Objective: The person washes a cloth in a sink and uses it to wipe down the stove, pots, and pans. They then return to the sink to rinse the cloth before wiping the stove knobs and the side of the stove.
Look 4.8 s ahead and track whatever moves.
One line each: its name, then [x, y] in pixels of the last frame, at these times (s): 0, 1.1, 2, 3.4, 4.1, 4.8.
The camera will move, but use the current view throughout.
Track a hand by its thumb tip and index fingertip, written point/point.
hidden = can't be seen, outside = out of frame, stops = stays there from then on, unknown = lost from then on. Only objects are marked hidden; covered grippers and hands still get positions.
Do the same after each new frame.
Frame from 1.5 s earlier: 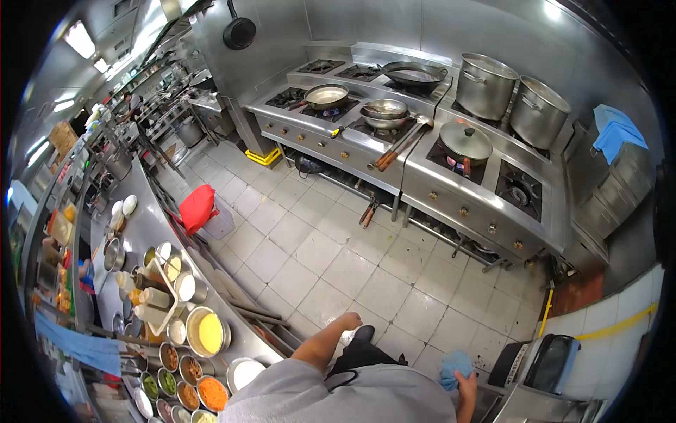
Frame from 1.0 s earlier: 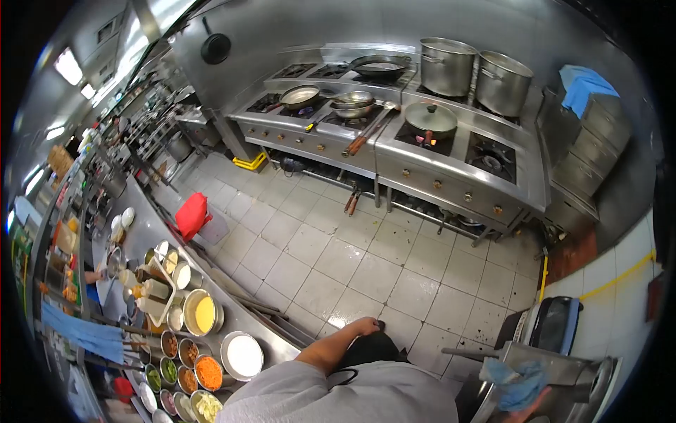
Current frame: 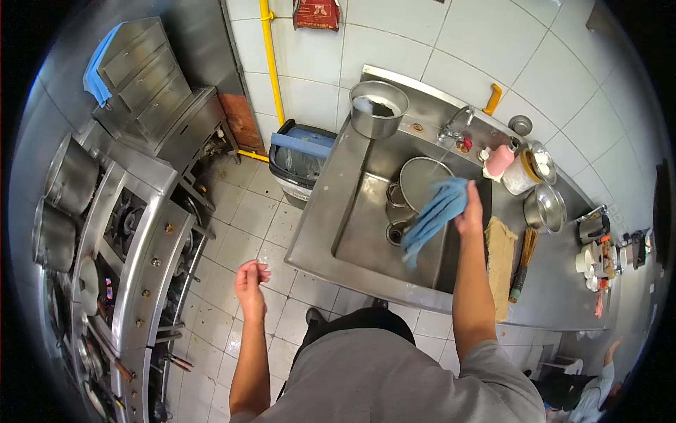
blue cloth: [435, 215] [439, 195] [425, 187] [435, 192] stops
left hand: [250, 264]/[254, 261] [428, 185]/[426, 174] [427, 195]/[422, 186] [422, 170]/[425, 180] [434, 171]/[436, 176] [431, 197]/[428, 188]
right hand: [470, 181]/[458, 179] [439, 196]/[434, 186] [435, 208]/[435, 190] [435, 177]/[438, 180] [433, 185]/[435, 178] [448, 185]/[448, 172]

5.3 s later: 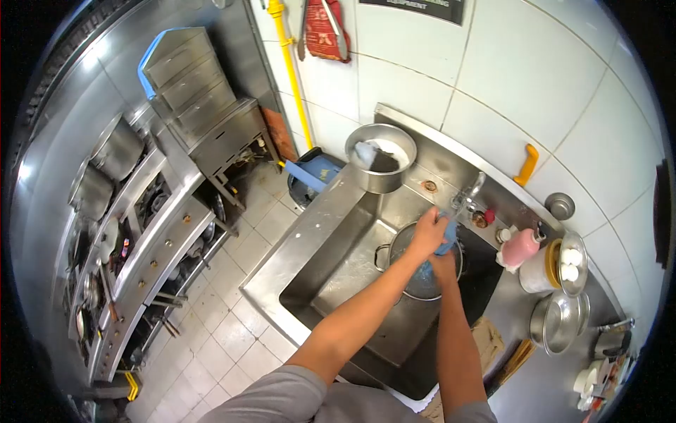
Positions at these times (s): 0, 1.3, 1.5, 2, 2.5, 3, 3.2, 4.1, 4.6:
blue cloth: [444, 241] [443, 244] [446, 243] [423, 284] [259, 331] [206, 377] [174, 388] outside [166, 390]
left hand: [445, 215]/[440, 219] [448, 228]/[453, 241] [456, 248]/[457, 249] [423, 287]/[417, 282] [273, 337]/[263, 324] [204, 372]/[213, 373] [171, 385]/[178, 383] outside [162, 387]/[167, 384]
right hand: [423, 249]/[435, 234] [448, 217]/[451, 210] [442, 221]/[444, 200] [430, 252]/[420, 259] [476, 211]/[474, 214] [294, 238]/[289, 250] [170, 283]/[175, 289] [155, 360]/[160, 358] [143, 334]/[148, 335]

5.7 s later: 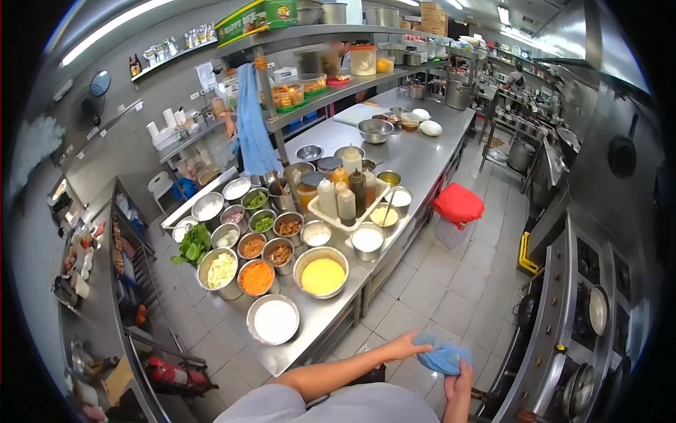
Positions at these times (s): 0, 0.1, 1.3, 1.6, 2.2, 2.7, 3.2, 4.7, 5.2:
blue cloth: [443, 356] [455, 341] [499, 258] [503, 256] [506, 263] [501, 246] [521, 253] [510, 236] [520, 212]
left hand: [431, 344]/[431, 339] [426, 330]/[423, 323] [484, 243]/[482, 248] [495, 241]/[494, 245] [500, 255]/[499, 258] [504, 242]/[503, 246] [524, 243]/[523, 250] [494, 216]/[489, 214] [502, 197]/[497, 195]
right hand: [463, 356]/[458, 349] [475, 338]/[473, 329] [521, 255]/[523, 259] [516, 260]/[518, 264] [517, 258]/[518, 262] [505, 246]/[506, 248] [521, 250]/[521, 251] [531, 241]/[531, 241] [537, 220]/[538, 220]

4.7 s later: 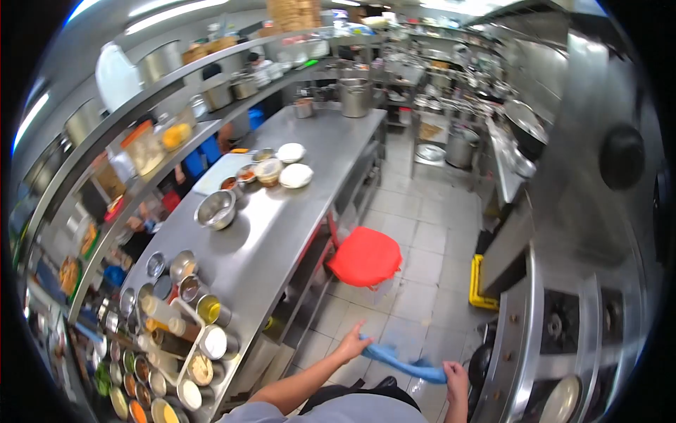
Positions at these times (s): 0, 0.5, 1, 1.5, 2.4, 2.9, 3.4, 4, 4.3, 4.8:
blue cloth: [402, 363] [417, 333] [432, 301] [461, 237] [445, 232] [449, 279] [459, 307] [482, 344] [474, 396] [536, 336]
left hand: [373, 337]/[370, 327] [377, 319]/[371, 312] [429, 267]/[425, 264] [429, 213]/[427, 198] [426, 222]/[427, 210] [426, 283]/[426, 284] [458, 293]/[459, 302] [437, 315]/[433, 320] [415, 289]/[411, 291] [434, 283]/[428, 285]
right hand: [445, 362]/[447, 358] [456, 334]/[460, 328] [433, 294]/[440, 281] [462, 239]/[475, 217] [446, 229]/[459, 211] [455, 281]/[464, 264] [470, 314]/[477, 304] [490, 341]/[488, 343] [484, 395]/[483, 403] [532, 333]/[533, 335]

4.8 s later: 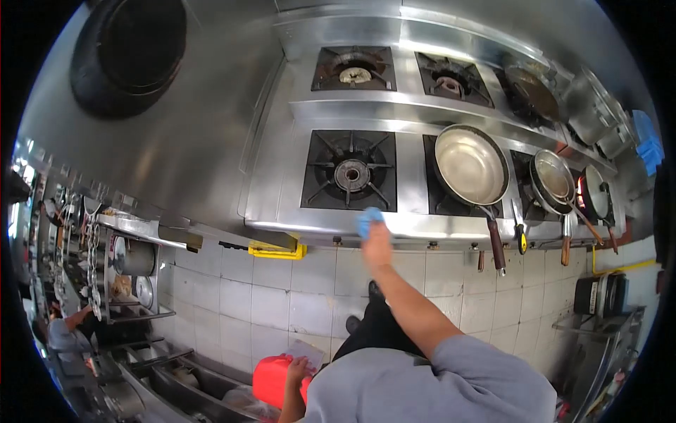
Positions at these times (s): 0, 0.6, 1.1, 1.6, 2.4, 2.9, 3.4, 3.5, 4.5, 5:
blue cloth: [370, 222] [305, 216] [261, 210] [444, 309] [418, 390] [423, 392] outside outside [463, 345] [389, 344]
left hand: [306, 355]/[307, 355] [287, 345]/[289, 344] [245, 333]/[246, 328] [262, 281]/[263, 281] [336, 317]/[332, 317] [365, 341]/[363, 336] [407, 333]/[402, 330] [419, 333]/[416, 329] [474, 350]/[469, 345] [392, 333]/[396, 332]
right hand: [365, 231]/[367, 224] [311, 228]/[301, 218] [265, 222]/[258, 217] [447, 306]/[451, 302] [414, 391]/[424, 386] [425, 394]/[432, 386] outside outside [482, 367]/[482, 355] [487, 384]/[486, 382]

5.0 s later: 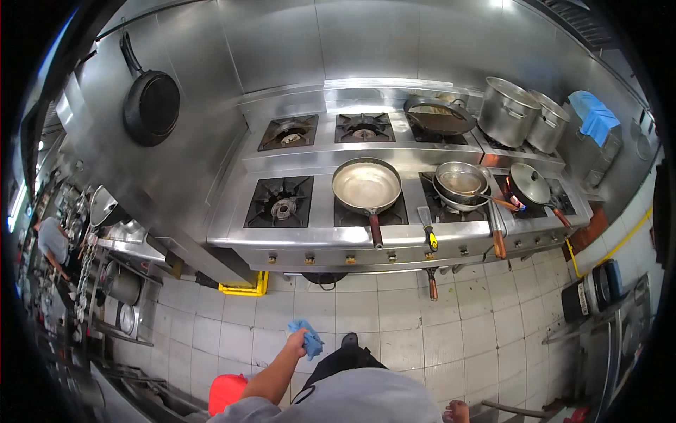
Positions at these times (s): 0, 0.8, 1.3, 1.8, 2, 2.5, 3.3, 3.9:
blue cloth: [307, 338] [326, 217] [360, 269] [438, 271] [450, 225] [406, 142] [387, 237] [467, 234]
scraper with yellow and black handle: [430, 236] [430, 236] [430, 236] [430, 236] [430, 236] [424, 253] [337, 353] [318, 370]
left hand: [310, 328]/[314, 328] [333, 228]/[326, 213] [358, 269]/[362, 263] [414, 257]/[416, 261] [431, 244]/[432, 250] [429, 257]/[429, 264] [344, 357]/[342, 364] [324, 375]/[322, 380]
right hand: [449, 402]/[448, 401] [436, 379]/[436, 379] [404, 338]/[406, 337] [438, 273]/[444, 265] [454, 232]/[456, 221] [413, 153]/[410, 142] [383, 246]/[380, 233] [474, 240]/[474, 229]

